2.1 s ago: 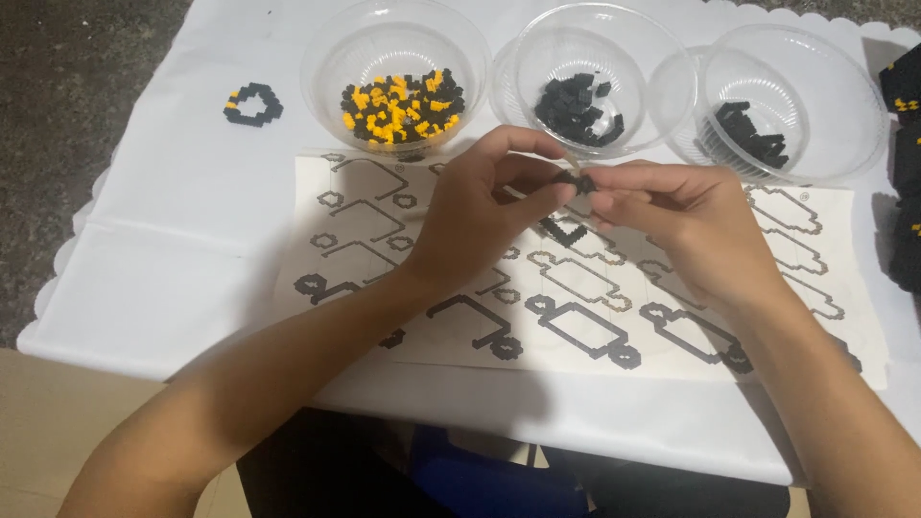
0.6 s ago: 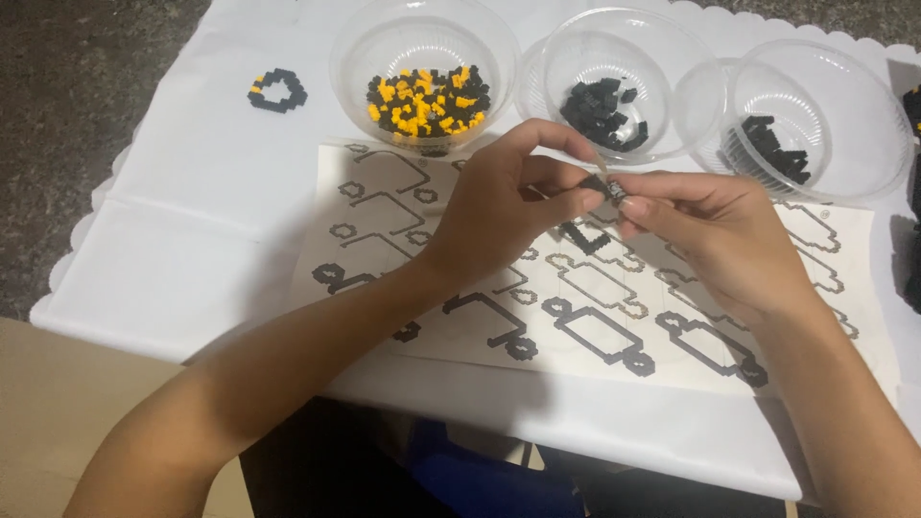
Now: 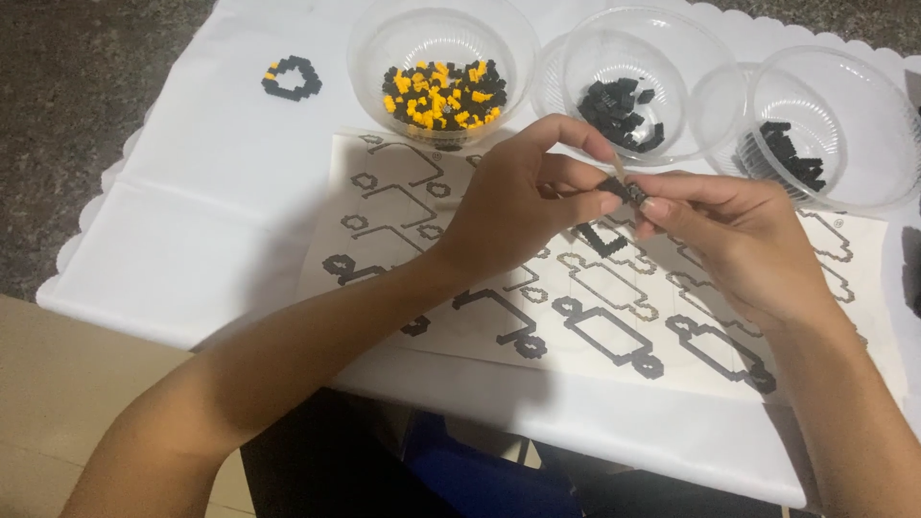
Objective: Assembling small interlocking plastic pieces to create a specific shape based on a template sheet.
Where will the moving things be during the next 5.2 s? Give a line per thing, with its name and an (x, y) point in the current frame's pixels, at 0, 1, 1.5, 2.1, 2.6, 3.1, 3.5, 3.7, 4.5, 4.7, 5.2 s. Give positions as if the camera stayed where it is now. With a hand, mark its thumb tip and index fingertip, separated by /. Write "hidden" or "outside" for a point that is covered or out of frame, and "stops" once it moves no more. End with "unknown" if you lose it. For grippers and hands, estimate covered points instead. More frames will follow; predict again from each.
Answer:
black brick frame with yellow piece: (606, 217) (601, 219) (604, 216) (615, 212) (610, 215) (609, 216) (609, 217) (599, 254) (611, 256) (610, 252) (604, 249)
small white mallet: hidden hidden hidden hidden hidden hidden hidden (583, 195) (601, 168) (609, 183) (626, 177)
left hand: (615, 198)/(599, 205) (615, 200)/(608, 173) (618, 201)/(609, 168) (628, 196)/(625, 171) (629, 200)/(625, 175) (627, 202)/(624, 181) (626, 196)/(622, 181) (577, 196)/(565, 192) (567, 173)/(557, 187) (570, 182)/(561, 198) (578, 184)/(570, 198)
right hand: (650, 208)/(631, 183) (630, 206)/(631, 189) (632, 201)/(624, 186) (635, 218)/(645, 181) (629, 220)/(636, 185) (628, 222)/(633, 191) (629, 219)/(631, 189) (618, 245)/(607, 217) (618, 236)/(614, 227) (616, 232)/(628, 225) (621, 233)/(634, 215)

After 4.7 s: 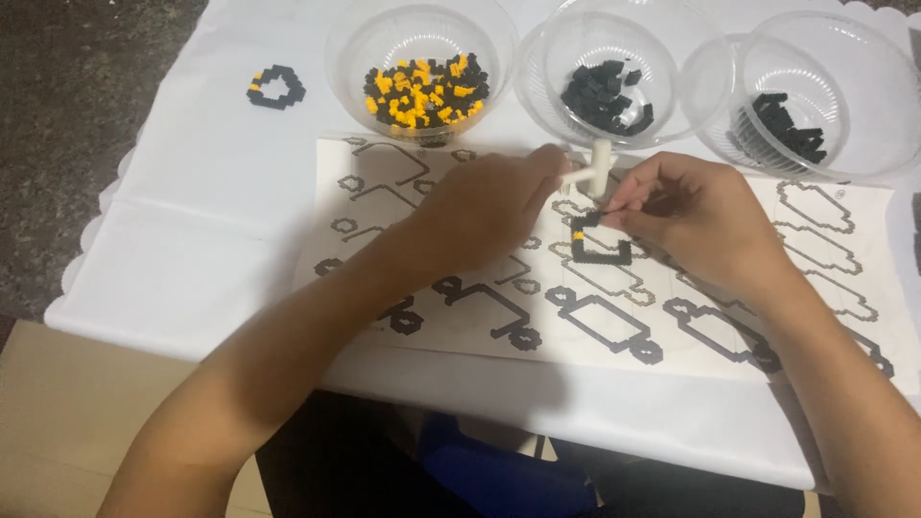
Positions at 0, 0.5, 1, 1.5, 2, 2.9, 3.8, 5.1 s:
small white mallet: (591, 170) (606, 163) (621, 166) (622, 174) (612, 180) (597, 203) (598, 205) (591, 152)
left hand: (551, 172)/(545, 189) (557, 173)/(553, 188) (571, 177)/(555, 198) (569, 185)/(554, 203) (574, 176)/(560, 195) (567, 185)/(548, 199) (559, 186)/(552, 196) (545, 164)/(551, 163)

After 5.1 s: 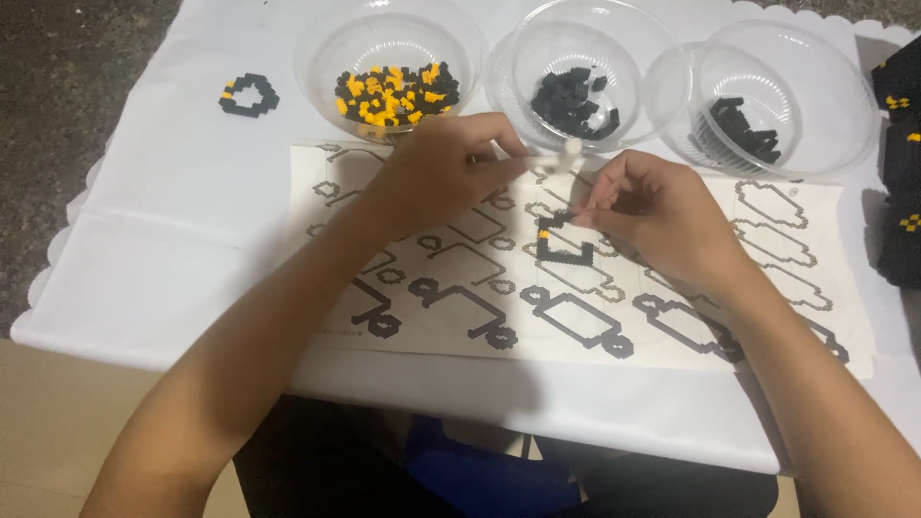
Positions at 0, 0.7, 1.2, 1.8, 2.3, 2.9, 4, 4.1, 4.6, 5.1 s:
black brick frame with yellow piece: (564, 239) (583, 200) (591, 190) (586, 192) (582, 189) (583, 196) (570, 238) (572, 234) (572, 227) (566, 208)
small white mallet: (561, 157) (550, 221) (552, 220) (548, 220) (546, 219) (552, 221) (566, 203) (568, 197) hidden hidden
left hand: (517, 169)/(523, 167) (562, 217)/(572, 177) (568, 202)/(572, 164) (567, 196)/(565, 162) (564, 192)/(561, 156) (571, 194)/(568, 149) (569, 226)/(563, 207) (567, 226)/(553, 210) (567, 222)/(571, 190) (567, 195)/(583, 183)
right hand: (577, 221)/(581, 208) (611, 177)/(644, 166) (605, 179)/(613, 151) (602, 177)/(609, 156) (599, 176)/(603, 154) (598, 180)/(600, 166) (660, 70)/(661, 70) (633, 75)/(630, 74) (617, 87)/(588, 94) (667, 107)/(639, 134)

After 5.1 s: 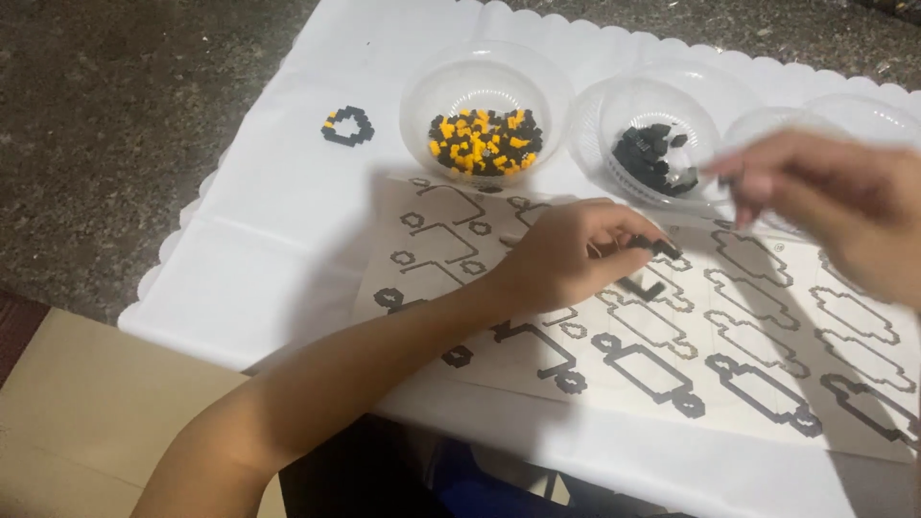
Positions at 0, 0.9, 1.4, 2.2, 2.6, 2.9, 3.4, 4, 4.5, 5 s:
black brick frame with yellow piece: (645, 268) (640, 252) (647, 254) (659, 265) (656, 279) (649, 281) stops
small white mallet: hidden (644, 258) (648, 263) (653, 267) (650, 280) stops
small black brick: (724, 178) (734, 232) (720, 238) (676, 252) (669, 261) stops
left hand: (647, 256)/(664, 246) (650, 243)/(653, 221) (654, 248)/(664, 219) (662, 245)/(667, 230) (663, 251)/(674, 241) (663, 250)/(671, 241) (660, 249)/(667, 245) stops
right hand: (757, 184)/(724, 205) (742, 243)/(726, 222) (727, 246)/(718, 228) (690, 261)/(704, 242) (684, 268)/(702, 248) (682, 268)/(700, 250) stops

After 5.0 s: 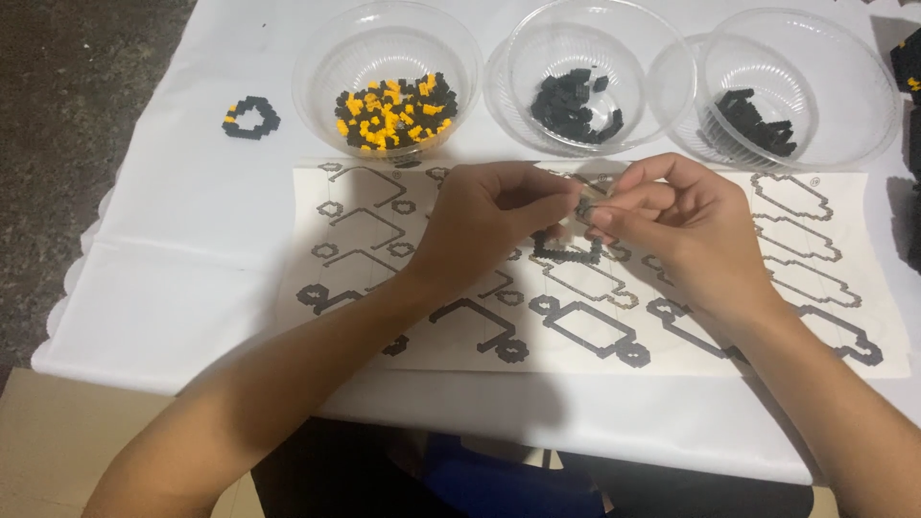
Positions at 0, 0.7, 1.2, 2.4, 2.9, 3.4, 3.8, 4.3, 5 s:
left hand: (573, 200)/(576, 196) (572, 200)/(577, 200) (571, 199)/(577, 202) (569, 200)/(572, 195) (571, 202)/(573, 199) (572, 202)/(577, 197) (571, 203)/(578, 198) (590, 223)/(569, 213) (580, 222)/(572, 210)
right hand: (598, 216)/(612, 197) (598, 219)/(610, 196) (601, 218)/(611, 196) (600, 214)/(616, 199) (599, 216)/(616, 200) (600, 217)/(618, 201) (598, 218)/(618, 204) (595, 223)/(617, 215) (590, 226)/(617, 220)

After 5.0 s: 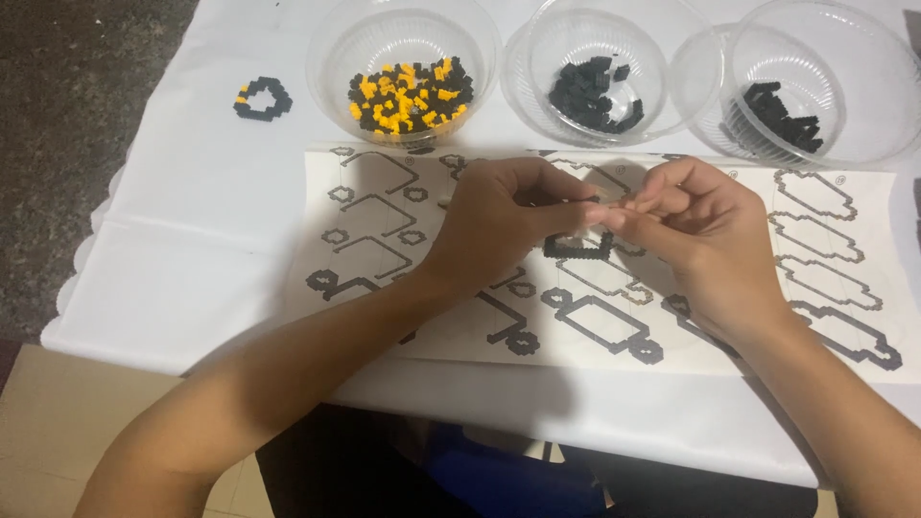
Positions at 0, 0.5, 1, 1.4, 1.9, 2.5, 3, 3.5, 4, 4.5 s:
black brick frame with yellow piece: (578, 230) (580, 228) (553, 235) (548, 240) (553, 237) (553, 236) (549, 250) (572, 240) stops
small white mallet: hidden (577, 204) (568, 176) (585, 155) (590, 147) (592, 126) (591, 140) (591, 154) (597, 197) (601, 195)
left hand: (599, 214)/(590, 201) (546, 192)/(540, 179) (498, 186)/(519, 180) (527, 212)/(527, 202) (532, 180)/(539, 184) (545, 122)/(513, 172) (553, 148)/(525, 175) (557, 160)/(534, 182) (578, 203)/(540, 219) (575, 197)/(537, 216)
right hand: (608, 218)/(637, 213) (602, 220)/(601, 201) (597, 229)/(595, 208) (563, 286)/(559, 238) (590, 248)/(573, 236) (581, 222)/(592, 221) (596, 218)/(611, 216) (588, 228)/(604, 218) (590, 231)/(619, 217) (590, 231)/(617, 215)

